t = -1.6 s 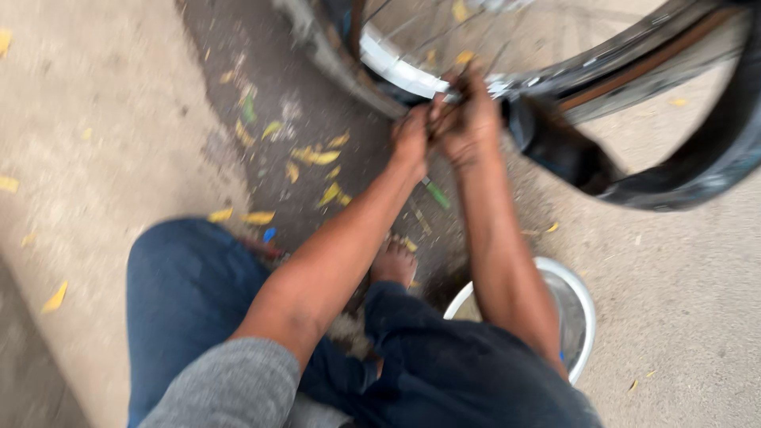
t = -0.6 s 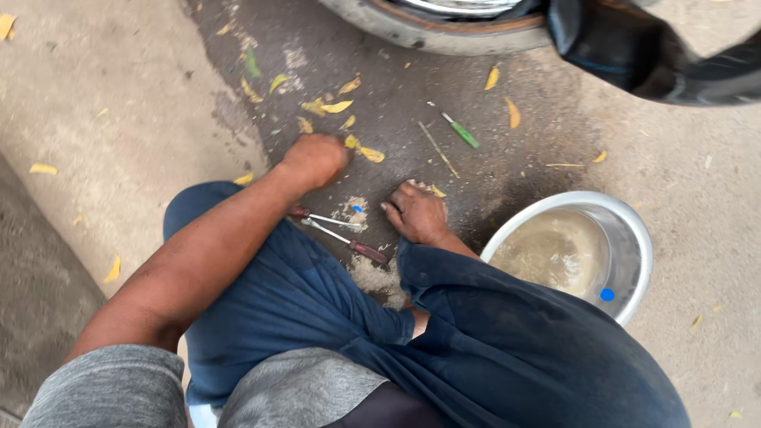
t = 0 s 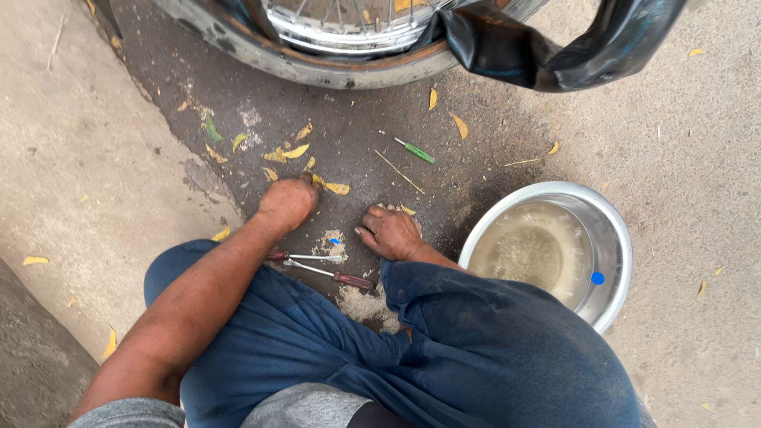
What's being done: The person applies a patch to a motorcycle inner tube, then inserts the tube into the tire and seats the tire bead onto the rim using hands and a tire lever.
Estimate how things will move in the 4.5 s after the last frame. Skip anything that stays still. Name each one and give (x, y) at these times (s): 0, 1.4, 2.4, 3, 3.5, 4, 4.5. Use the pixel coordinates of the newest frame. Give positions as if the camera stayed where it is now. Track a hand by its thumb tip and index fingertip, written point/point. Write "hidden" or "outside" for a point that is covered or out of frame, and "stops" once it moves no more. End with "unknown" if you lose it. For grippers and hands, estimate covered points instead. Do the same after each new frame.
left hand: (310, 196)/(308, 190) (350, 115)/(349, 96) (134, 102)/(74, 119) (182, 94)/(119, 85) (318, 149)/(312, 125) (280, 67)/(309, 42) (399, 105)/(388, 73)
right hand: (359, 232)/(365, 227) (353, 225)/(359, 219) (327, 69)/(327, 30) (379, 144)/(381, 132) (380, 141)/(381, 130) (347, 259)/(347, 241) (351, 262)/(346, 247)

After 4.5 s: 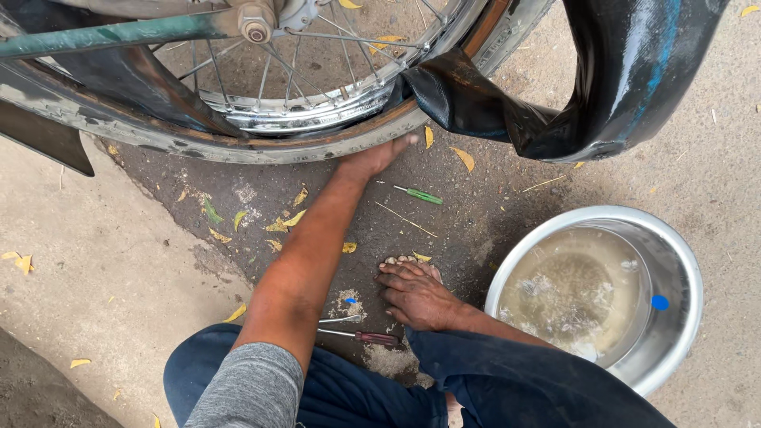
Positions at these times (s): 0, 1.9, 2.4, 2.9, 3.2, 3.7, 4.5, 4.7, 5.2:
black rubber inner tube: (594, 119) outside (204, 72) (143, 135) (144, 116) (154, 119) (158, 90) (163, 89) (161, 75)
spoked motorcycle wheel with tire: (262, 24) outside outside outside outside outside outside outside outside
left hand: (416, 142)/(399, 109) (175, 81)/(85, 119) (354, 111)/(366, 117) (187, 62)/(199, 96) (241, 133)/(246, 141) (331, 170)/(313, 127) (320, 167)/(302, 135) (325, 170)/(301, 124) (326, 146)/(300, 125)
right hand: (391, 317)/(384, 299) outside (364, 87)/(373, 43) (344, 102)/(346, 57) (355, 106)/(351, 59) (325, 136)/(318, 70) (328, 147)/(345, 122) (335, 161)/(340, 120) (361, 114)/(376, 92)

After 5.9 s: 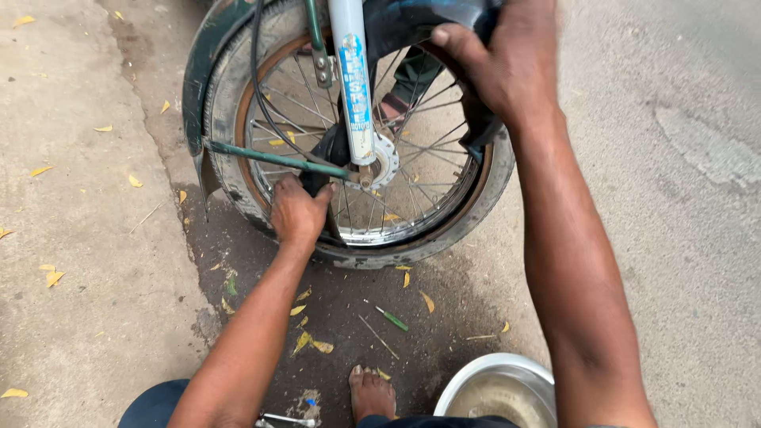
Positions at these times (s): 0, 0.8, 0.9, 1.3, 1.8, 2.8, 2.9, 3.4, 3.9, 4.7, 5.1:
black rubber inner tube: (386, 36) (388, 34) (389, 47) (385, 115) (363, 79) (283, 225) (300, 225) (317, 232) (330, 213) (335, 137) (338, 163)
spoked motorcycle wheel with tire: (369, 166) (369, 166) (369, 166) (369, 166) (369, 166) (362, 172) (366, 173) (363, 184) (366, 166) (368, 172) (368, 172)
left hand: (329, 189)/(296, 182) (321, 196)/(309, 197) (321, 196)/(309, 197) (332, 179)/(320, 173) (278, 168)/(270, 169) (314, 277)/(316, 253) (322, 286)/(324, 255) (354, 295)/(350, 256) (359, 290)/(348, 264) (324, 196)/(306, 215) (321, 264)/(310, 283)
right hand: (444, 46)/outside (401, 59)/(433, 50) (409, 87)/(436, 69) (409, 193)/(443, 184) (385, 88)/(410, 74) (401, 254)/(405, 241) (432, 238)/(437, 232) (385, 262)/(386, 240) (373, 275)/(411, 275) (369, 158)/(418, 102) (406, 148)/(427, 118)

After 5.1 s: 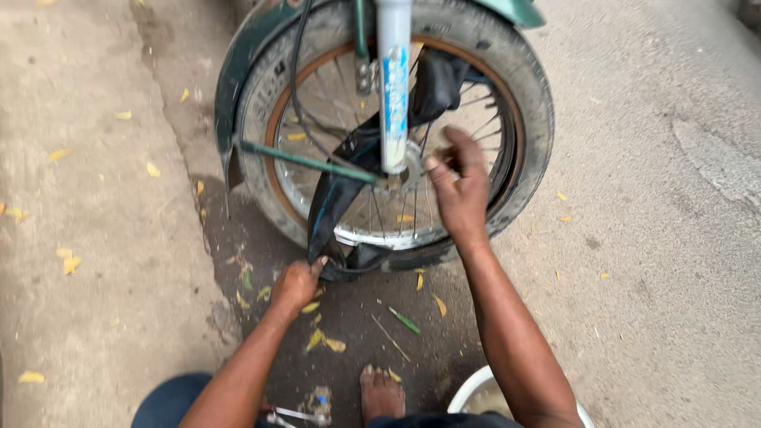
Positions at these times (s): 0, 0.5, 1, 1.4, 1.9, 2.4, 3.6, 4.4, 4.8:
black rubber inner tube: (351, 160) (343, 184) (325, 199) (349, 213) (310, 202) (313, 203) (314, 196) (329, 170) (377, 210)
spoked motorcycle wheel with tire: (395, 172) (395, 172) (385, 169) (381, 185) (394, 165) (402, 174) (392, 177) (388, 181) (379, 177)
left hand: (328, 259)/(315, 277) (360, 293)/(346, 304) (318, 261)/(311, 224) (384, 262)/(361, 257) (378, 277)/(369, 265) (383, 279)/(375, 233) (381, 264)/(376, 260) (289, 204)/(242, 204) (372, 254)/(374, 265)
right hand: (430, 150)/(451, 122) (404, 126)/(428, 87) (410, 259)/(427, 240) (440, 241)/(441, 228) (393, 224)/(397, 221) (402, 257)/(420, 238) (421, 272)/(429, 251) (494, 244)/(479, 228) (495, 167)/(508, 162)

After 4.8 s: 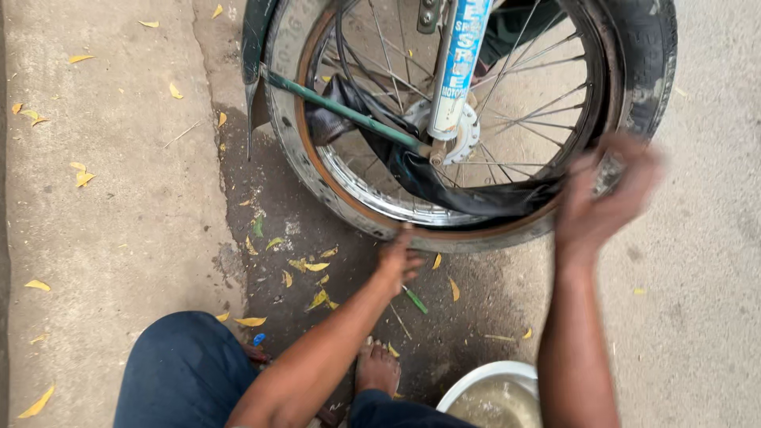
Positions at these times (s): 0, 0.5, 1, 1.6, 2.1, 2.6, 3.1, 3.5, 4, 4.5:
black rubber inner tube: (422, 178) (455, 246) (506, 225) (518, 240) (520, 238) (534, 238) (535, 231) (548, 221) (551, 216) (542, 212)
left hand: (407, 225)/(406, 235) (335, 169)/(272, 150) (390, 212)/(357, 207) (378, 223)/(345, 218) (383, 227)/(343, 227) (373, 222)/(353, 219) (370, 224)/(374, 231) (383, 224)/(379, 225) (387, 225)/(354, 225) (390, 224)/(359, 220)
right hand: (586, 149)/(601, 144) (488, 271)/(489, 255) (387, 266)/(394, 220) (402, 252)/(415, 236) (400, 218)/(399, 210) (371, 221)/(379, 194) (351, 237)/(370, 204) (368, 229)/(387, 228) (416, 243)/(417, 226) (398, 259)/(424, 243)

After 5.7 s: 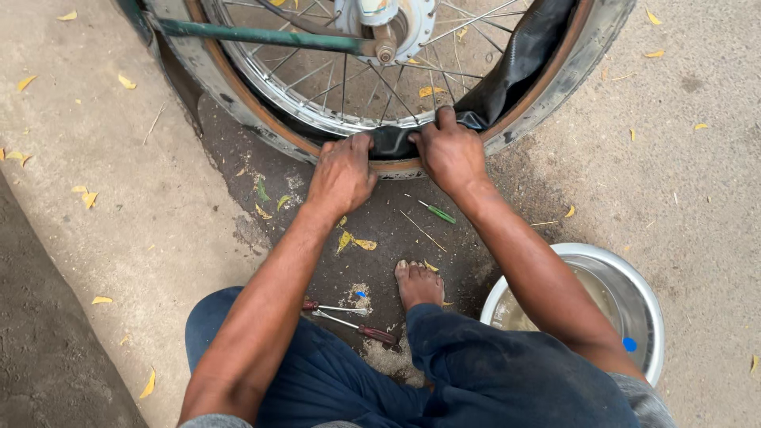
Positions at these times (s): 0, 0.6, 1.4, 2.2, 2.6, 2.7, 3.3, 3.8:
black rubber inner tube: (499, 89) (492, 81) (504, 76) (520, 63) (482, 85) (441, 113) (432, 138) (430, 138)
spoked motorcycle wheel with tire: (385, 42) (377, 41) (376, 36) (369, 35) (369, 21) (370, 27) (385, 41) (382, 43)
left hand: (367, 173)/(367, 147) (363, 190)/(365, 161) (357, 168)/(350, 148) (399, 165)/(402, 154) (381, 175)/(376, 134) (415, 175)/(398, 125) (409, 180)/(405, 148) (413, 182)/(407, 139)
right hand: (410, 138)/(428, 135) (397, 187)/(425, 156) (424, 179)/(433, 142) (441, 153)/(451, 140) (409, 148)/(424, 120) (446, 142)/(464, 114) (435, 175)/(472, 127) (453, 141)/(457, 115)

